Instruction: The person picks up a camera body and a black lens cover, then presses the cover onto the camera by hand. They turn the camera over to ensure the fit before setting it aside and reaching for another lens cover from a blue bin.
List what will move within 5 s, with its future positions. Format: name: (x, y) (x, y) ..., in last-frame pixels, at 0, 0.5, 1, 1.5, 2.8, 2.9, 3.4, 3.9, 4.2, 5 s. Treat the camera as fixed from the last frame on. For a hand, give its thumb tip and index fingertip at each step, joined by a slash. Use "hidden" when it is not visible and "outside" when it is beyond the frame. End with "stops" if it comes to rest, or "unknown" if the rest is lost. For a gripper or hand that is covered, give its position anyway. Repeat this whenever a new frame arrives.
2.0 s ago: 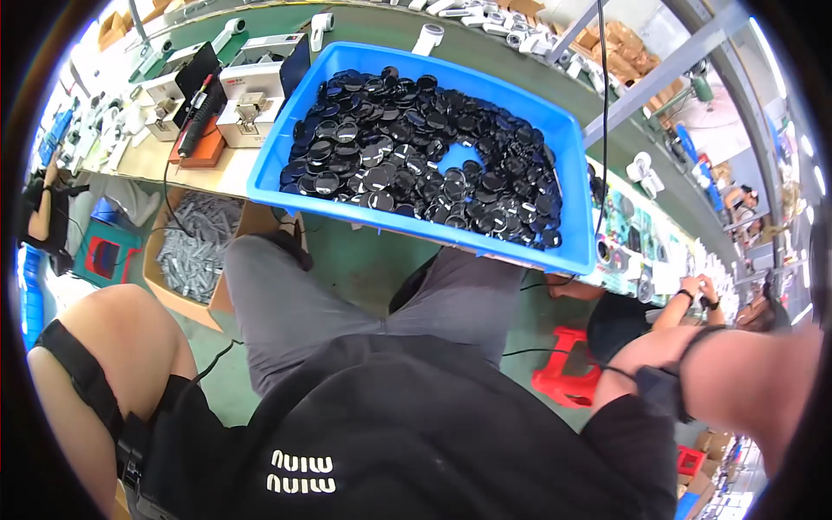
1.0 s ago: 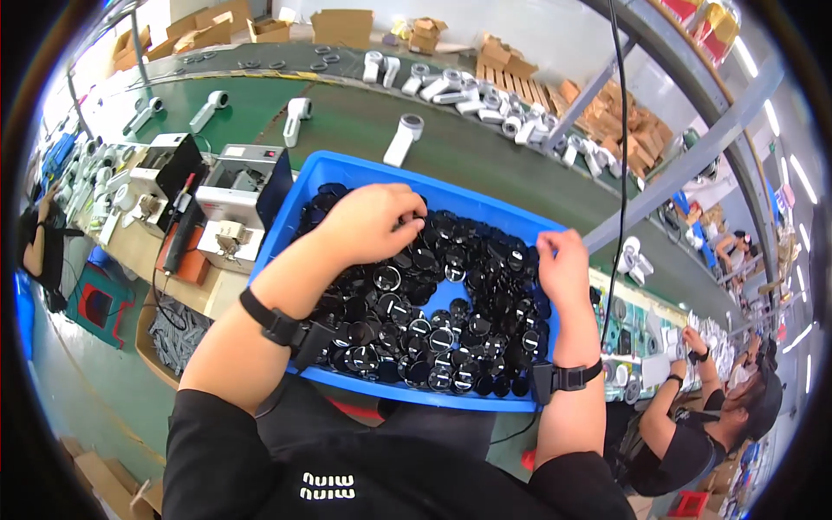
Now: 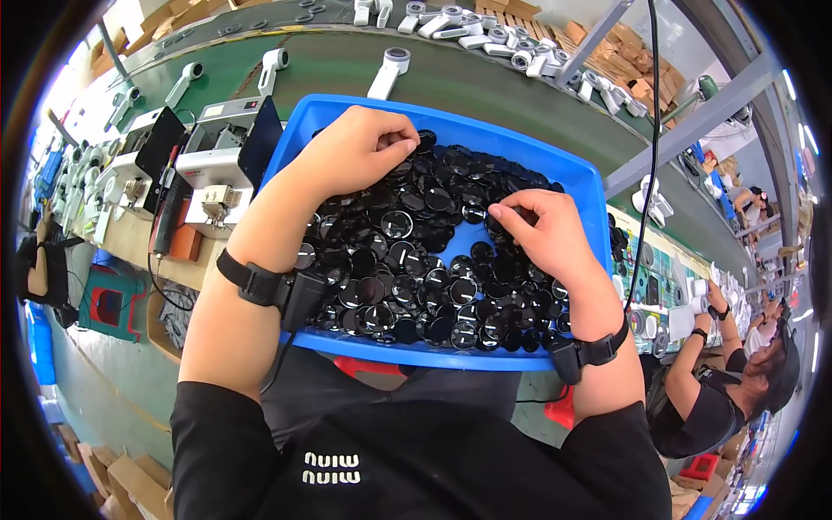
white camera body with grey ring: (658, 198) (658, 198) (658, 198) (658, 198) (658, 198) (658, 198) (658, 198) (658, 198) (658, 198) (694, 224)
small black screwdriver: (520, 214) (505, 227) (506, 227) (508, 226) (522, 204) (526, 201) (524, 194) (522, 198) stops
left hand: (411, 147)/(409, 145) (409, 145)/(410, 141) (411, 147)/(409, 146) (412, 150)/(410, 147) (501, 498)/(527, 495) outside (545, 506)/(546, 494) (413, 124)/(408, 147) (451, 151)/(451, 148) (476, 174)/(461, 173)
right hand: (495, 213)/(503, 212) (486, 234)/(486, 232) (490, 236)/(486, 231) (490, 234)/(487, 230) (503, 209)/(505, 213) (506, 206)/(508, 210) (503, 202)/(503, 188) (525, 296)/(509, 252) (681, 203)/(680, 199) (686, 221)/(695, 224)

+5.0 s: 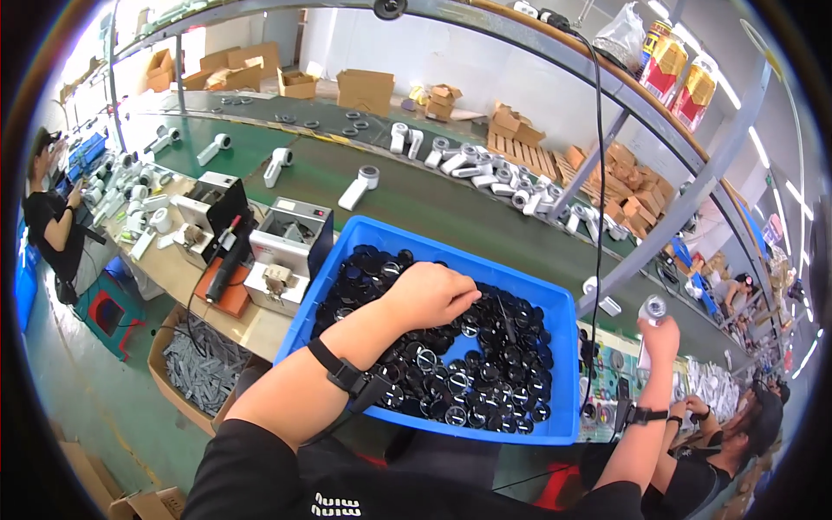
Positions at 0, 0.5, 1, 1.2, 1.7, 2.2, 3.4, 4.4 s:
white camera body with grey ring: (651, 325) (499, 319) (488, 325) (483, 327) (460, 284) (469, 298) (512, 312) (509, 335)
round black lens cover: hidden hidden hidden hidden hidden hidden (519, 347) (516, 372)
left hand: (476, 298)/(465, 297) (474, 270)/(490, 257) (478, 313)/(499, 286) (478, 310)/(494, 287) (473, 260)/(473, 227) (474, 264)/(486, 239) (503, 363)/(539, 303) (494, 364)/(539, 339)
right hand: (649, 325)/(658, 326) (484, 322)/(502, 311) (485, 326)/(498, 320) (481, 328)/(492, 320) (488, 353)/(487, 347) (494, 377)/(490, 362) (516, 352)/(526, 345) (509, 365)/(530, 363)

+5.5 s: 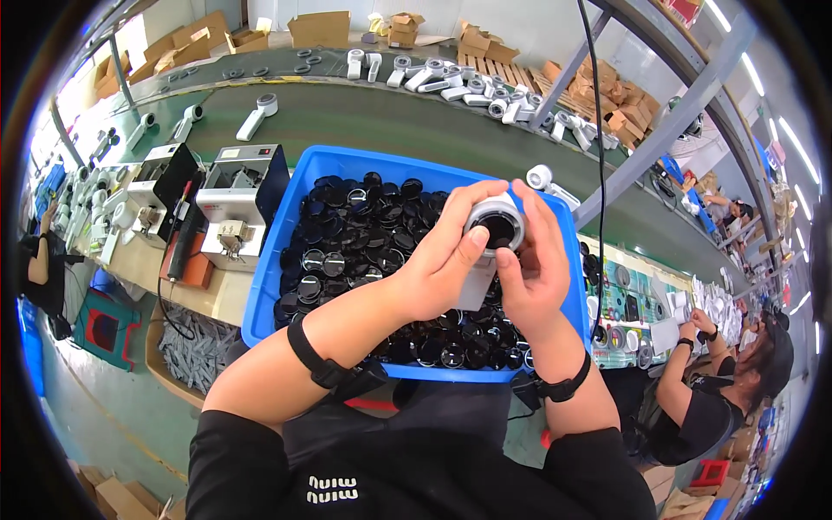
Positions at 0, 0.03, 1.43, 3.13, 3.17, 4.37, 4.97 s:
white camera body with grey ring: (489, 242) (488, 239) (507, 285) (475, 228) (469, 220) (376, 128) (376, 128)
white camera body with grey ring: (549, 183) (549, 183) (549, 183) (549, 183) (549, 183) (549, 183) (466, 143)
round black lens cover: (494, 231) (493, 230) hidden (469, 196) (461, 186) (401, 120) hidden
left hand: (484, 235)/(502, 194) (482, 231)/(497, 188) (462, 358)/(495, 253) (444, 194)/(459, 163) (434, 180)/(450, 152) (411, 152)/(414, 149) (411, 150)/(429, 146)
right hand: (502, 246)/(517, 199) (503, 245)/(521, 199) (488, 343)/(513, 336) (477, 248)/(488, 209) (471, 247)/(480, 214) (451, 143)/(444, 137) (499, 177)/(507, 170)

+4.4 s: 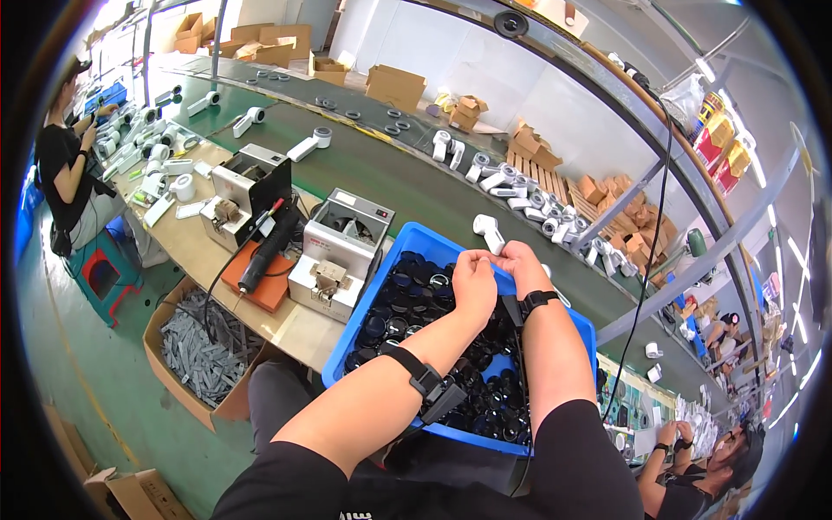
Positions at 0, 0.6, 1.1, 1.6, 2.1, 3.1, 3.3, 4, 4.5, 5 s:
white camera body with grey ring: (553, 283) (529, 264) (550, 273) (554, 312) (545, 311) (585, 336) (580, 325) (566, 317) stops
round black lens cover: hidden hidden hidden hidden hidden hidden (549, 306) (566, 337) (555, 348) (551, 349)
left hand: (482, 256)/(484, 253) (486, 256)/(497, 255) (533, 284)/(507, 235) (521, 309)/(519, 263) (531, 289)/(527, 247) (535, 289)/(531, 246) (527, 310)/(536, 259) (541, 348)/(546, 278) (546, 364)/(564, 296) (543, 364)/(576, 313)
right hand: (497, 248)/(491, 241) (527, 286)/(534, 280) (529, 308)/(547, 283) (508, 346)/(538, 311) (529, 327)/(518, 332) (496, 329)/(496, 324) (556, 307)/(550, 303) (562, 340)/(568, 325) (551, 356)/(560, 342) (550, 361)/(559, 350)

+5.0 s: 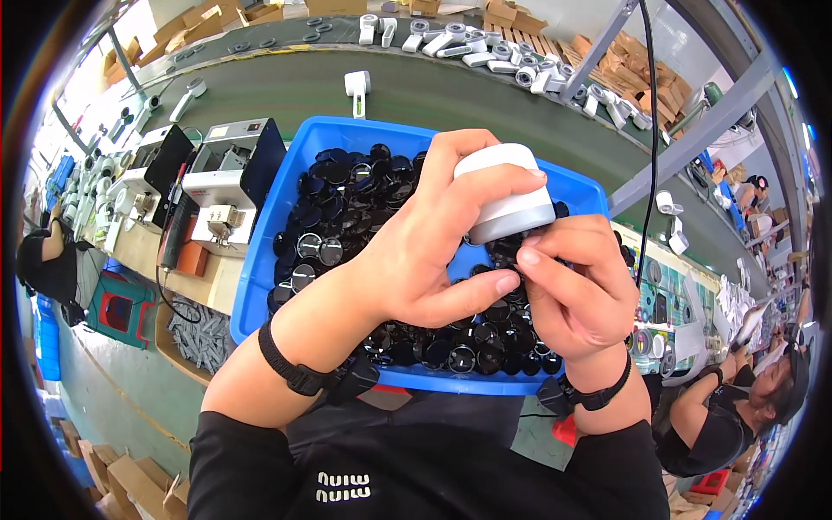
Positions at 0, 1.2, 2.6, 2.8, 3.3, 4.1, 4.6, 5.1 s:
white camera body with grey ring: (504, 196) (500, 219) (512, 207) (502, 189) (451, 187) (469, 85) (455, 102) (384, 102)
round black lens cover: (512, 247) (514, 276) (513, 240) (490, 202) (452, 145) hidden hidden hidden
left hand: (503, 275)/(538, 176) (511, 283)/(529, 220) (509, 250)/(519, 179) (503, 224)/(510, 152) (454, 143)/(442, 123) (456, 145)/(422, 92) (488, 182)/(472, 183) (497, 280)/(485, 276)
right hand: (521, 266)/(519, 252) (518, 271)/(537, 260) (521, 249)/(538, 154) (513, 215)/(519, 153) (461, 236)/(475, 194) (505, 105)/(491, 122) (465, 99)/(462, 108) (537, 204)/(530, 191)

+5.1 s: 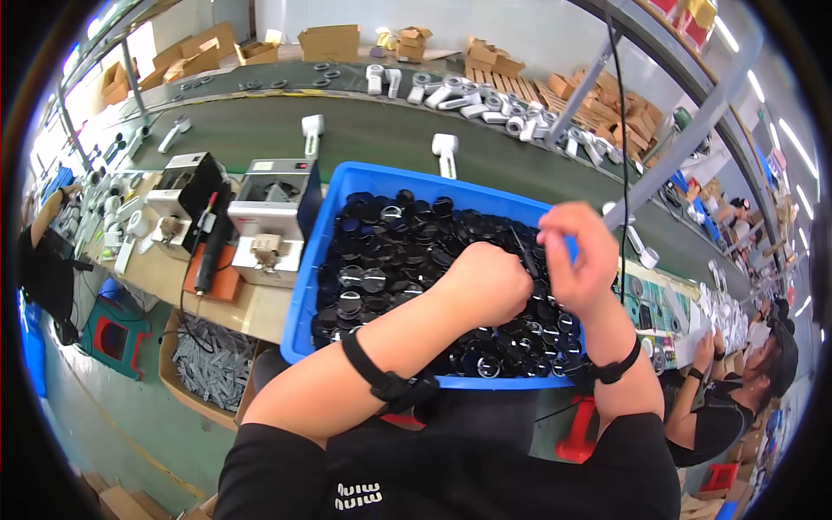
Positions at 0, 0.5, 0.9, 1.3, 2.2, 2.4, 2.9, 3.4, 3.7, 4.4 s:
small black screwdriver: (524, 252) hidden hidden hidden hidden (528, 252) (532, 225) (523, 265) (510, 270) (514, 264)
left hand: (512, 300)/(502, 298) (506, 302)/(526, 258) (502, 309)/(519, 269) (506, 293)/(519, 258) (473, 241)/(476, 233) (478, 249)/(478, 240) (482, 247)/(482, 219) (482, 256)/(490, 221) (486, 246)/(476, 184) (491, 246)/(480, 183)
right hand: (547, 236)/(543, 227) (506, 297)/(500, 264) (497, 301)/(490, 283) (515, 272)/(517, 268) (510, 276)/(507, 271) (527, 260)/(531, 249) (536, 235)/(540, 223) (502, 268)/(509, 266) (495, 279)/(498, 276) (497, 273)/(497, 269)

